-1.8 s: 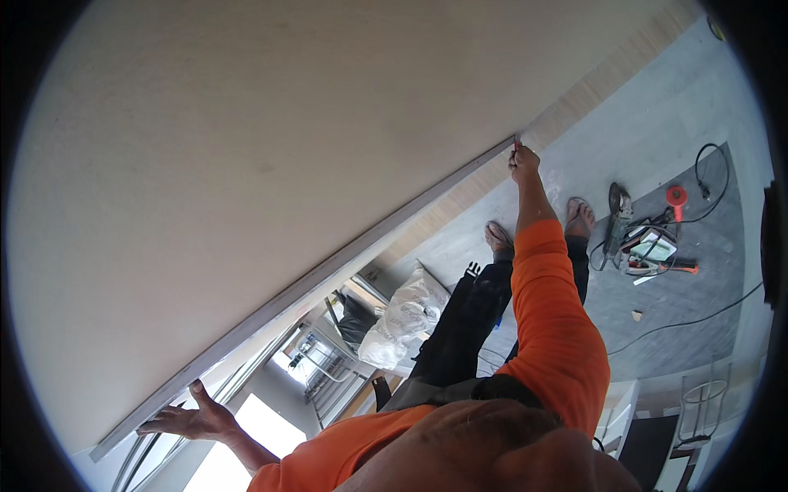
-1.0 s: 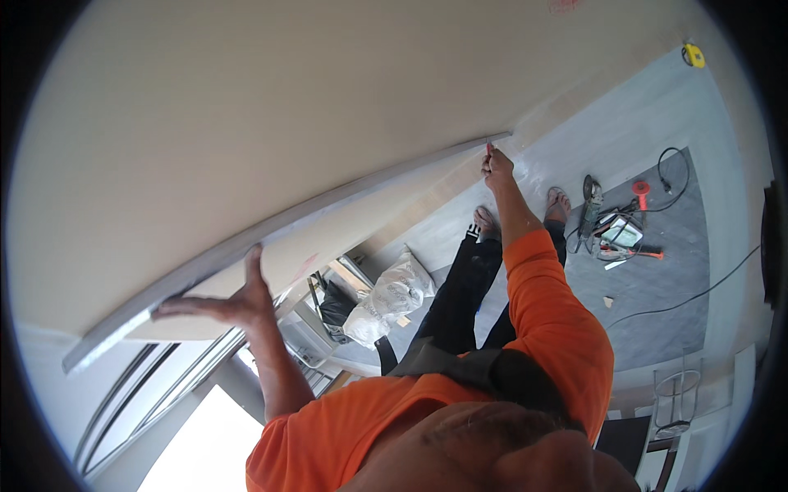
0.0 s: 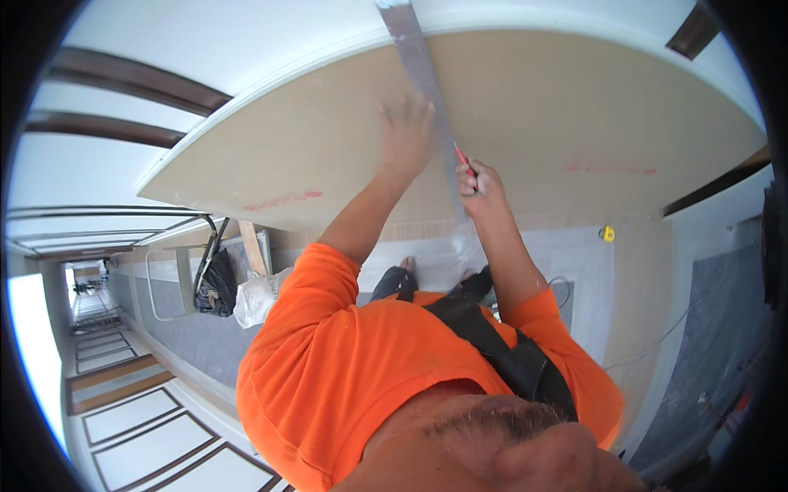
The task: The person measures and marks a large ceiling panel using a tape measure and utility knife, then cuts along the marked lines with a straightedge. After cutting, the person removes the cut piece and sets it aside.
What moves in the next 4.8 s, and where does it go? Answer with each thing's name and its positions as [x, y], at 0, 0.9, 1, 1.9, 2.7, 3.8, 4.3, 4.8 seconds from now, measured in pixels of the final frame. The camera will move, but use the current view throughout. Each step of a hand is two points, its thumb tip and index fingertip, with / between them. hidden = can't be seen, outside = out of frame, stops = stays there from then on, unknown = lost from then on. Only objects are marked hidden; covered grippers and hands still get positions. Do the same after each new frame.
red utility knife: [463, 160] [443, 86] [445, 104] [505, 261] [559, 286] [652, 279] [708, 275] [741, 263]
long metal straightedge: [431, 105] [420, 81] [418, 81] [440, 118] [586, 196] [720, 221] [755, 222] [761, 246]
left hand: [436, 141]/[426, 104] [430, 140]/[425, 110] [432, 142]/[423, 112] [441, 145]/[422, 104] [558, 198]/[549, 176] [708, 244]/[705, 234] [748, 249]/[747, 241] [734, 190]/[730, 181]
right hand: [475, 156]/[466, 155] [436, 105]/[447, 85] [437, 116]/[448, 96] [500, 266]/[504, 264] [545, 280]/[545, 287] [647, 266]/[658, 272] [705, 266]/[712, 269] [737, 254]/[744, 256]

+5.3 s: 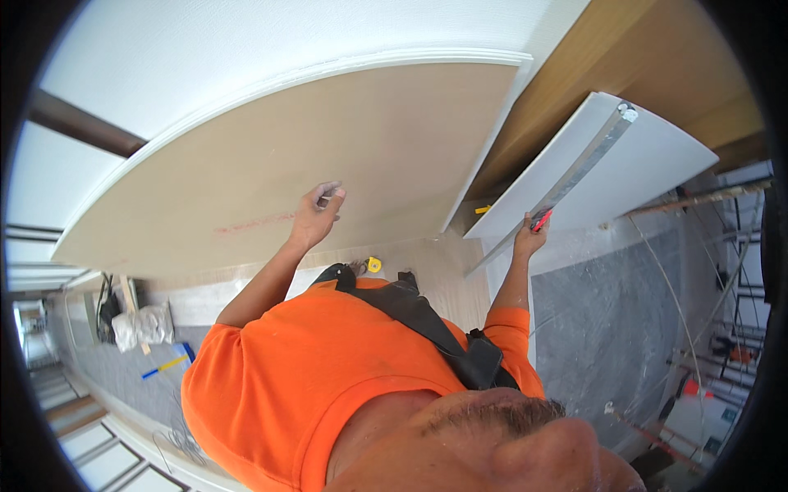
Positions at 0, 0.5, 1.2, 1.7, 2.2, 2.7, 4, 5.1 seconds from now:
red utility knife: [542, 221] [549, 198] [445, 208] [181, 194] [108, 204] [108, 214] [103, 292] [167, 370]
large beige drywall panel: [295, 178] [295, 178] [295, 178] [295, 178] [179, 220] [194, 229] [199, 252] [202, 301]
left hand: [342, 192]/[339, 185] [293, 223]/[285, 218] [137, 277]/[139, 275] [109, 280]/[108, 278] [83, 229]/[75, 221] [81, 224]/[78, 220] [82, 254]/[79, 257] [106, 335]/[93, 333]
right hand: [527, 213]/[546, 209] [535, 190]/[552, 188] [431, 196]/[436, 198] [173, 192]/[169, 184] [99, 200]/[104, 187] [102, 207]/[104, 192] [83, 301]/[108, 269] [146, 369]/[170, 350]

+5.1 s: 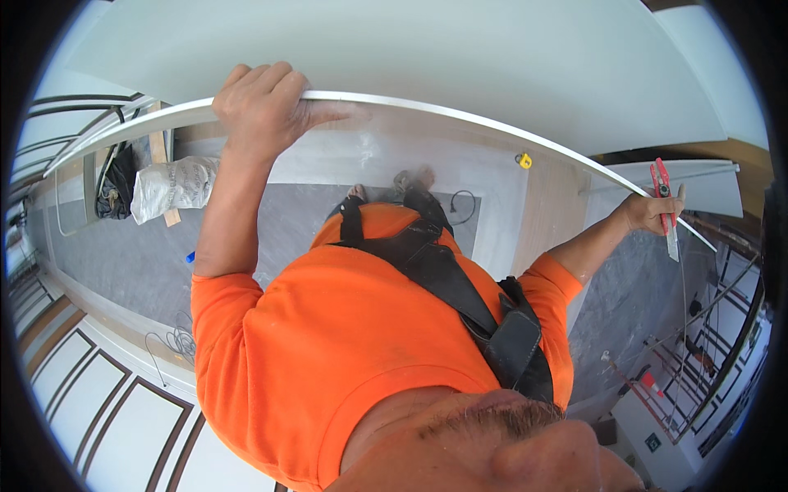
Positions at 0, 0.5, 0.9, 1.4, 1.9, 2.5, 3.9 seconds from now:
red utility knife: [665, 205] [647, 266] [666, 185] [671, 135] [669, 163] [671, 138] [557, 207]
large beige drywall panel: [388, 133] [364, 163] [373, 109] [379, 107] [374, 114] [346, 126] [332, 146]
left hand: [355, 108]/[293, 94] [316, 165]/[258, 144] [343, 72]/[286, 57] [361, 56]/[289, 42] [351, 85]/[288, 61] [340, 120]/[276, 89] [320, 147]/[304, 104]
right hand: [685, 202]/[667, 186] [664, 270]/[660, 249] [683, 187]/[672, 174] [690, 132]/[677, 116] [691, 165]/[678, 150] [694, 146]/[676, 130] [599, 204]/[589, 188]

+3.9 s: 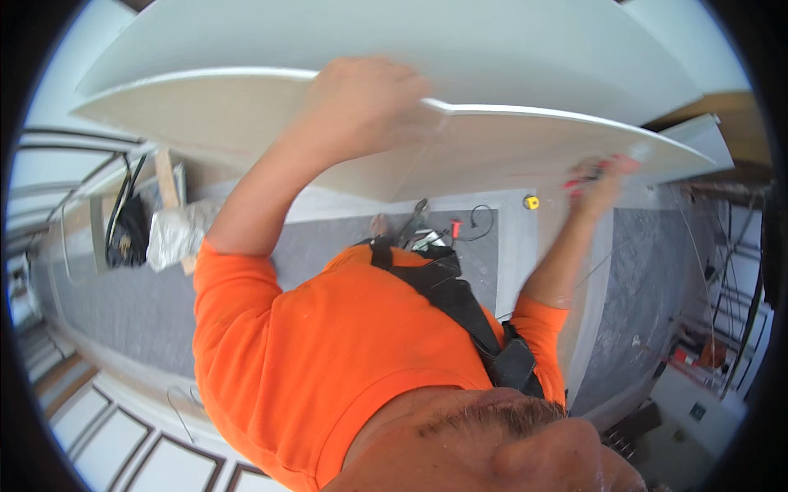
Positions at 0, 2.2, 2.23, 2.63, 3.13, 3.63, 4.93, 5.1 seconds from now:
red utility knife: [593, 177] [413, 206] [410, 210] [420, 245] [443, 185] [432, 182] [421, 234] [412, 215]
large beige drywall panel: [394, 154] [351, 243] [351, 239] [379, 241] [372, 239] [365, 243] [388, 217] [390, 223]
left hand: [426, 132]/[413, 92] [422, 196]/[375, 143] [425, 196]/[375, 144] [463, 175]/[446, 144] [454, 125]/[462, 88] [478, 168]/[464, 108] [454, 152]/[437, 113] [443, 170]/[422, 134]
right hand: [625, 164]/[613, 156] [406, 216]/[411, 218] [402, 222]/[408, 223] [411, 257]/[421, 245] [426, 198]/[446, 175] [416, 191]/[423, 184] [417, 239]/[422, 232] [406, 225]/[413, 217]

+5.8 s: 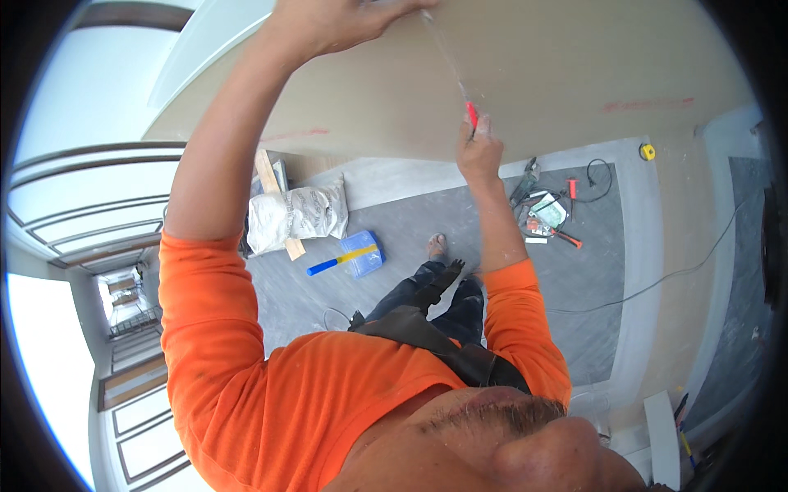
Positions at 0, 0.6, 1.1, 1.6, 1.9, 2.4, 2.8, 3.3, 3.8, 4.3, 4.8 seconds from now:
red utility knife: [472, 114] [485, 162] [484, 175] [489, 201] [486, 181] [485, 175] [486, 171] [485, 171] [484, 170] [488, 167] [486, 155]
large beige drywall panel: [425, 86] [406, 87] [400, 87] [402, 86] [383, 75] [361, 76] [354, 74] [346, 64] [349, 65] [357, 58] [387, 57]
right hand: [463, 121]/[469, 107] [484, 164]/[488, 162] [486, 188]/[488, 190] [488, 200]/[482, 202] [493, 179]/[486, 178] [488, 176]/[486, 173] [488, 171]/[486, 169] [487, 170]/[484, 169] [486, 168]/[485, 168] [490, 166]/[488, 167] [487, 155]/[484, 153]

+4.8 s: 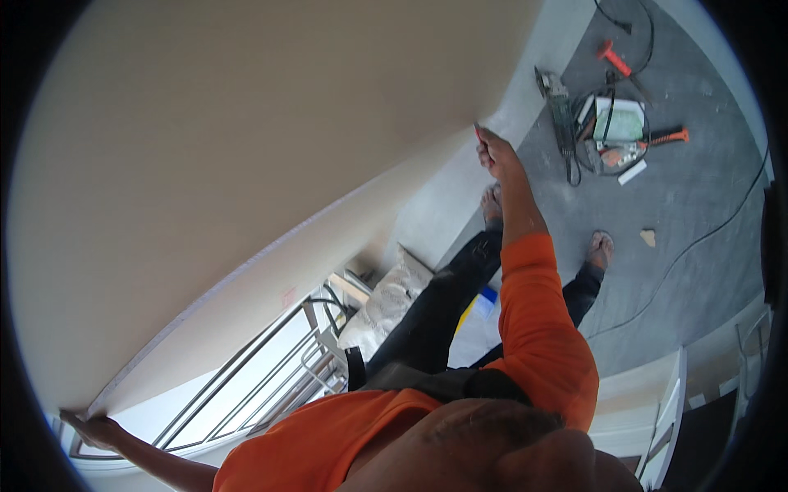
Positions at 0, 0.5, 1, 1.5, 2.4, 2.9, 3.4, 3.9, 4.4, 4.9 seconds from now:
red utility knife: [479, 132] [461, 136] [427, 157] [348, 207] hidden hidden hidden hidden hidden hidden
large beige drywall panel: [259, 197] [251, 201] [234, 221] [236, 214] [235, 213] [272, 262] [282, 241] [265, 222] [261, 194] [241, 219]
smaller beige drywall piece: hidden hidden hidden hidden hidden hidden hidden [81, 441] [45, 374] hidden
left hand: [63, 414]/[63, 409] [57, 403]/[61, 396] [62, 395]/[63, 383] [70, 394]/[66, 379] [61, 396]/[56, 369] [93, 445]/[70, 401] [85, 367]/[89, 347] [68, 276]/[72, 271] [69, 231]/[70, 232] [71, 299]/[56, 265]
right hand: [479, 132]/[474, 130] [462, 133]/[458, 132] [427, 149]/[429, 158] [351, 197]/[354, 206] unknown

